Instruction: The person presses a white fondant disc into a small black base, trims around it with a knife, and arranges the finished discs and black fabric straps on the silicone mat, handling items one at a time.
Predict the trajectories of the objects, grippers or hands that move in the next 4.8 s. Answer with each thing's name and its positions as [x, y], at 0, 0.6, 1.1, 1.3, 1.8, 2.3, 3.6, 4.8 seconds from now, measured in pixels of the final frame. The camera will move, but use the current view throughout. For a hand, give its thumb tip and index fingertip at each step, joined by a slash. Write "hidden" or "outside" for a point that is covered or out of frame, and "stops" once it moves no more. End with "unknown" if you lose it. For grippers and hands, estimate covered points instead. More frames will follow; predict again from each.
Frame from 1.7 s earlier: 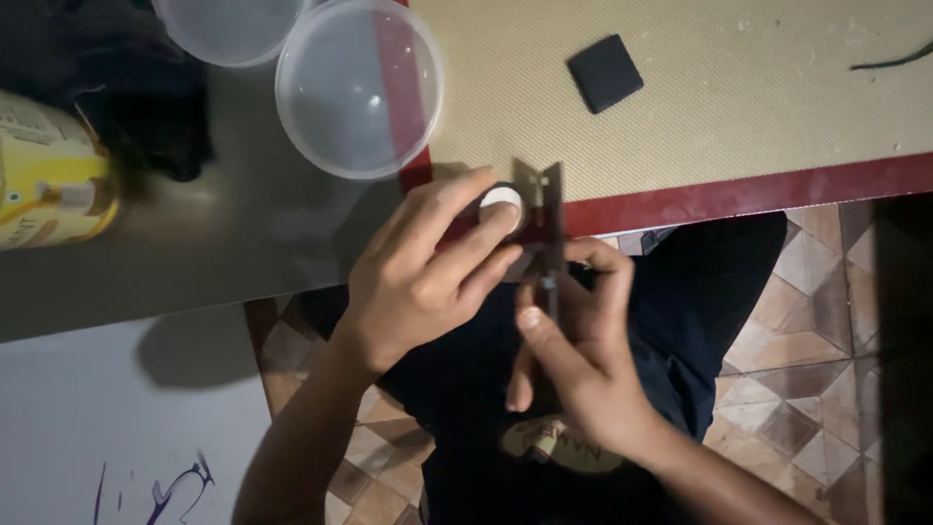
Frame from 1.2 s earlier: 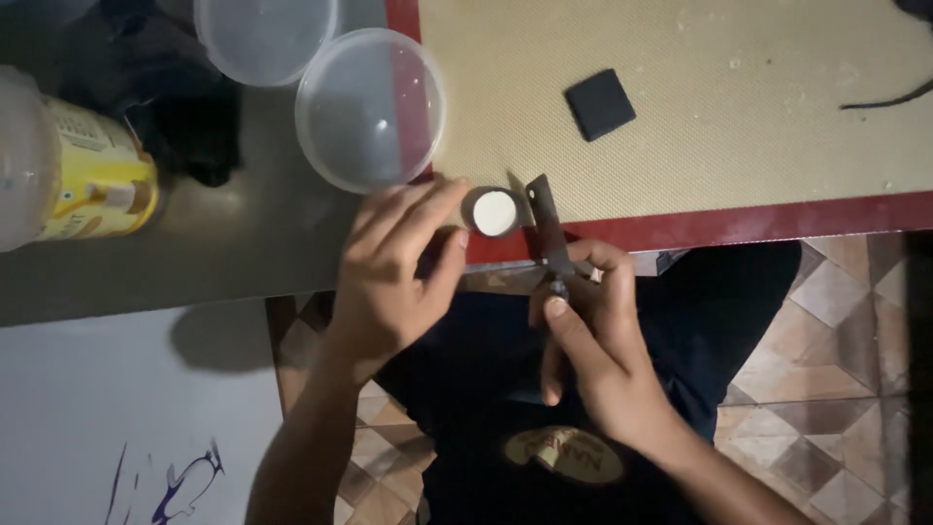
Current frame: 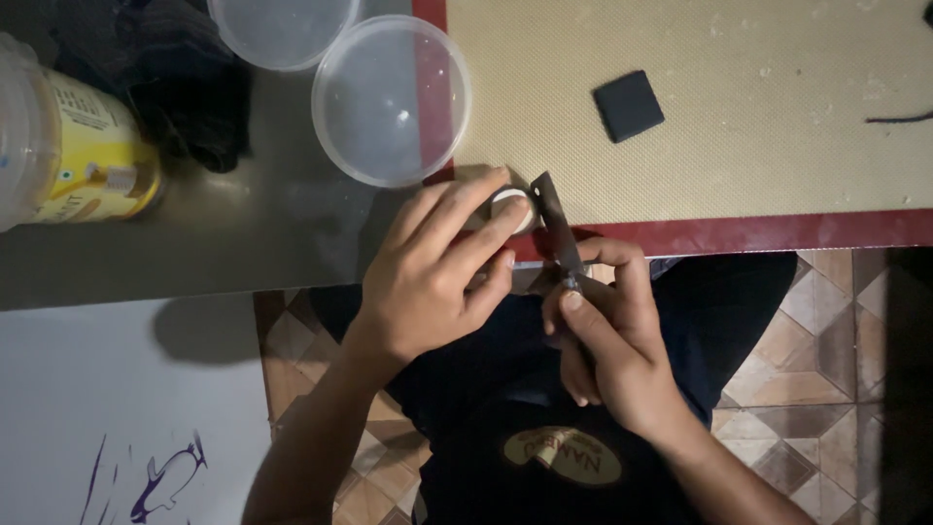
white fondant disc in black base: [512, 210] [502, 210] [497, 210] [492, 210] [518, 221] [520, 216] [506, 195] outside
small cleaver knife with black handle: [573, 287] [569, 285] [582, 280] [593, 291] [584, 298] [566, 286] [649, 304] [715, 340]
left hand: [504, 252]/[520, 198] [502, 254]/[512, 200] [499, 251]/[492, 176] [496, 251]/[460, 178] [513, 270]/[460, 185] [507, 278]/[446, 194] [527, 215]/[465, 121] [569, 25]/outside
right hand: [574, 297]/[578, 256] [567, 298]/[572, 255] [580, 293]/[589, 254] [592, 298]/[602, 257] [581, 307]/[592, 268] [564, 292]/[577, 255] [639, 315]/[667, 283] [707, 350]/[747, 321]

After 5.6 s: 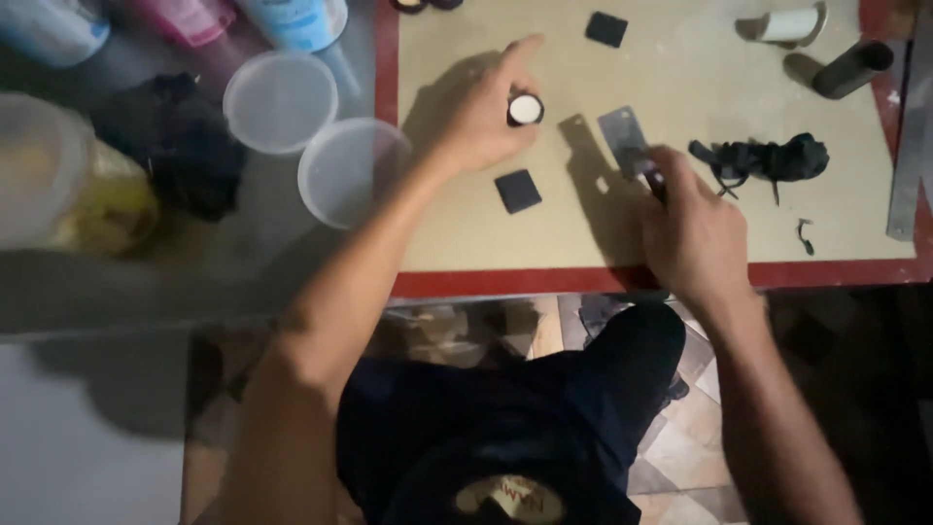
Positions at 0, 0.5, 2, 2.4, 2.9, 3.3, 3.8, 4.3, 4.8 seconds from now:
white fondant disc in black base: [525, 109] [528, 141] [529, 137] [529, 137] [533, 136] [524, 139] [530, 139] [530, 141] [521, 142]
left hand: [528, 129]/[537, 33] [526, 164]/[537, 71] [535, 155]/[540, 137] [534, 153]/[536, 140] [537, 155]/[541, 124] [519, 158]/[524, 122] [531, 152]/[532, 100] [525, 159]/[536, 90] [517, 162]/[532, 86]
right hand: [650, 205]/[653, 158] [570, 167]/[569, 146] [552, 160]/[552, 141] [550, 161]/[550, 146] [560, 157]/[563, 146] [560, 145]/[554, 134] [555, 144]/[555, 125] [548, 156]/[558, 122] [541, 162]/[552, 119]

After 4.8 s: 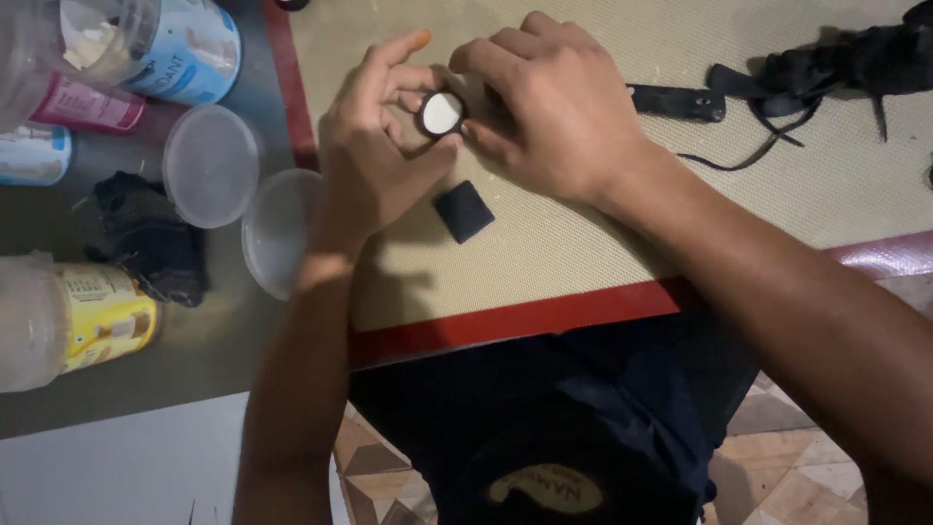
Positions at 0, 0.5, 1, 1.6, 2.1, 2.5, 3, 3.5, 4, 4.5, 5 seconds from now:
white fondant disc in black base: [440, 114] [442, 110] [423, 115] [421, 117] [424, 120] [428, 119] [426, 118] [425, 117] [421, 123] [425, 121] [431, 120]
left hand: [450, 136]/[421, 39] [436, 144]/[414, 37] [440, 140]/[416, 45] [445, 137]/[424, 54] [448, 145]/[422, 60] [452, 140]/[424, 57] [453, 141]/[429, 55] [455, 140]/[427, 52] [452, 149]/[439, 113] [454, 147]/[450, 112] [457, 147]/[455, 112]
right hand: [474, 130]/[465, 71] [491, 119]/[467, 62] [476, 122]/[454, 102] [475, 117]/[454, 99] [479, 126]/[450, 67] [483, 123]/[446, 33] [480, 120]/[439, 19] [482, 113]/[439, 18] [485, 114]/[448, 27] [486, 113]/[441, 22] [488, 113]/[443, 18]

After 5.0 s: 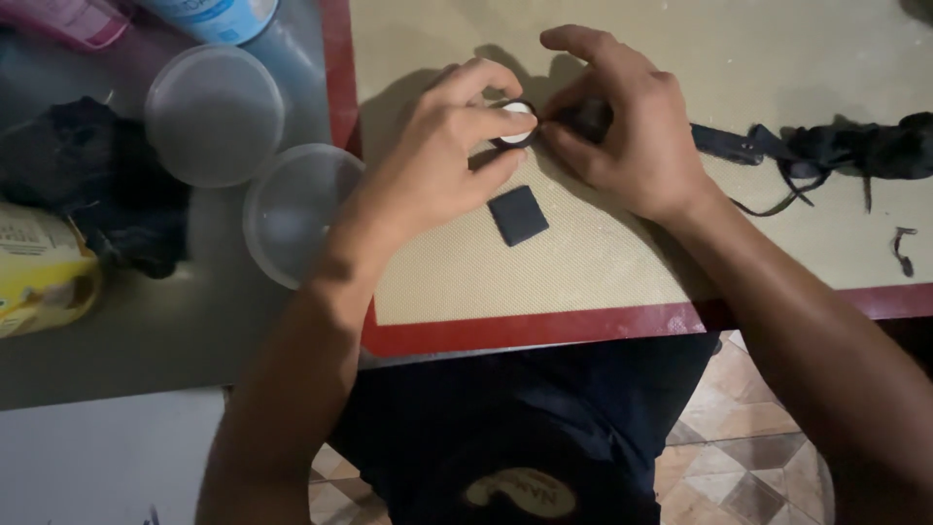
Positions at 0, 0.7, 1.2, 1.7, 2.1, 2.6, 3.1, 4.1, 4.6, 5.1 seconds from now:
white fondant disc in black base: [515, 122] [514, 129] [506, 123] [503, 119] [492, 84] outside outside stops
black fondant square: [516, 216] [516, 216] [516, 216] [516, 216] [516, 216] [516, 216] [516, 216] [516, 216] [516, 216] [407, 180]
smaller black fondant square: outside outside outside outside outside outside outside outside outside [430, 43]
left hand: [521, 154]/[532, 121] [527, 157]/[535, 87] [511, 158]/[520, 65] [500, 155]/[506, 48] [463, 115]/outside [449, 91]/[447, 22] [430, 65]/[439, 29] outside/[660, 402] [499, 181]/[462, 91] [436, 203]/[403, 144]
right hand: [552, 131]/[550, 34] [551, 133]/[559, 57] [550, 144]/[528, 117] [545, 135]/[530, 97] [505, 124]/[470, 35] outside outside [748, 517]/[681, 343] outside [475, 46]/outside

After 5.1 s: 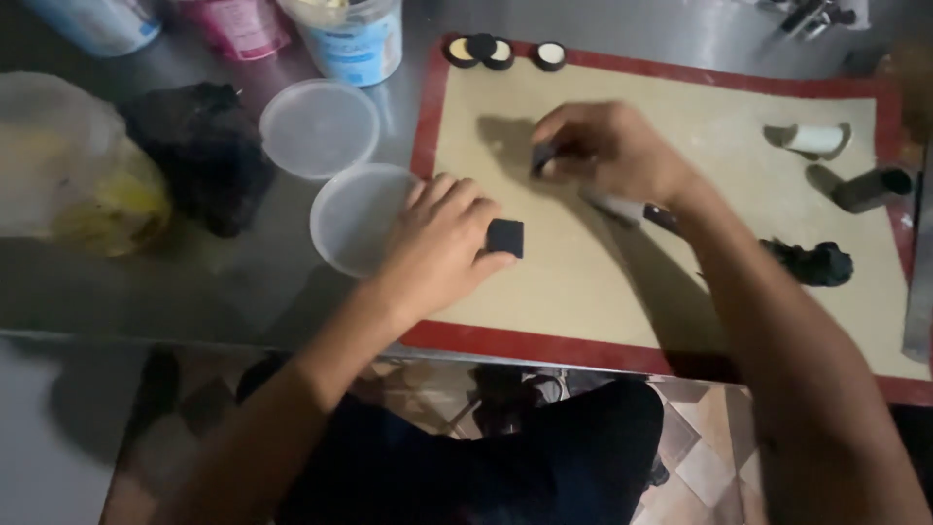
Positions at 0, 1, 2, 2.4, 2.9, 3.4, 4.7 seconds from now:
black fondant square: [504, 238] [516, 235] [514, 232] [528, 240] [538, 241] [535, 242] [505, 247]
smaller black fondant square: [542, 157] [518, 202] [549, 209] [565, 196] [540, 211] [540, 212] [553, 202]
left hand: [508, 264]/[494, 217] [517, 253]/[486, 198] [517, 256]/[509, 207] [523, 261]/[532, 206] [527, 258]/[519, 177] [526, 262]/[513, 159] [508, 273]/[489, 231]
right hand: [558, 169]/[543, 136] [533, 191]/[516, 162] [570, 230]/[550, 177] [577, 217]/[563, 164] [549, 210]/[544, 165] [566, 172]/[545, 166] [562, 204]/[559, 167]

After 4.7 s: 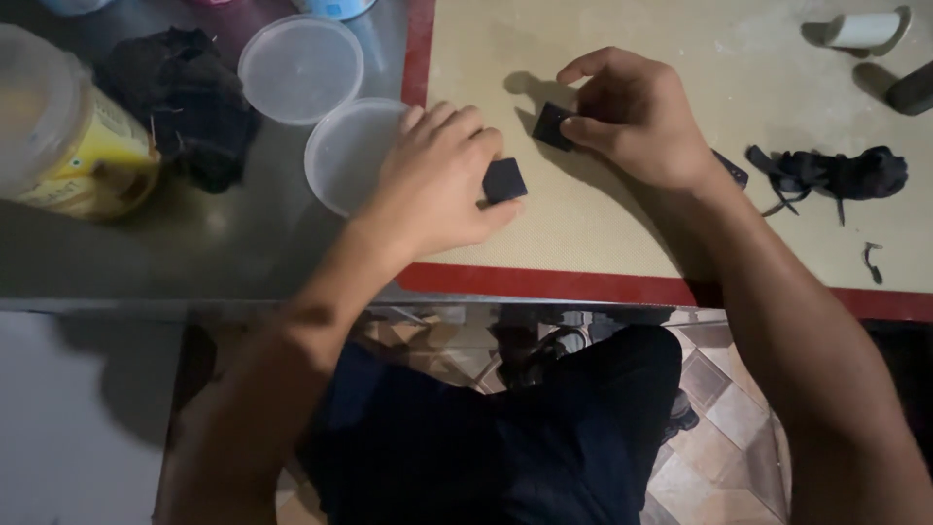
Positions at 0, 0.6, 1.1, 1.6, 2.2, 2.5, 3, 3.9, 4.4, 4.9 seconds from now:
black fondant square: [504, 181] [522, 185] [524, 184] [523, 188] [523, 188] [523, 188] [527, 187] [550, 202] stops
smaller black fondant square: [555, 127] [532, 149] [533, 146] [544, 121] [531, 150] [532, 151] [533, 152] [546, 183] [561, 172] [558, 166]
left hand: [510, 209]/[488, 164] [523, 208]/[494, 186] [526, 204]/[499, 179] [526, 150]/[504, 136] [494, 173]/[491, 151] [513, 213]/[496, 173] [526, 207]/[498, 167] [527, 231]/[548, 113] [528, 218]/[561, 114] [529, 216]/[558, 105]
right hand: [567, 131]/[563, 88] [552, 150]/[542, 104] [545, 155]/[527, 114] [556, 119]/[571, 99] [550, 150]/[541, 131] [547, 130]/[541, 131] [564, 100]/[545, 135] [601, 132]/[566, 157] [614, 132]/[577, 155] [610, 127]/[576, 159]

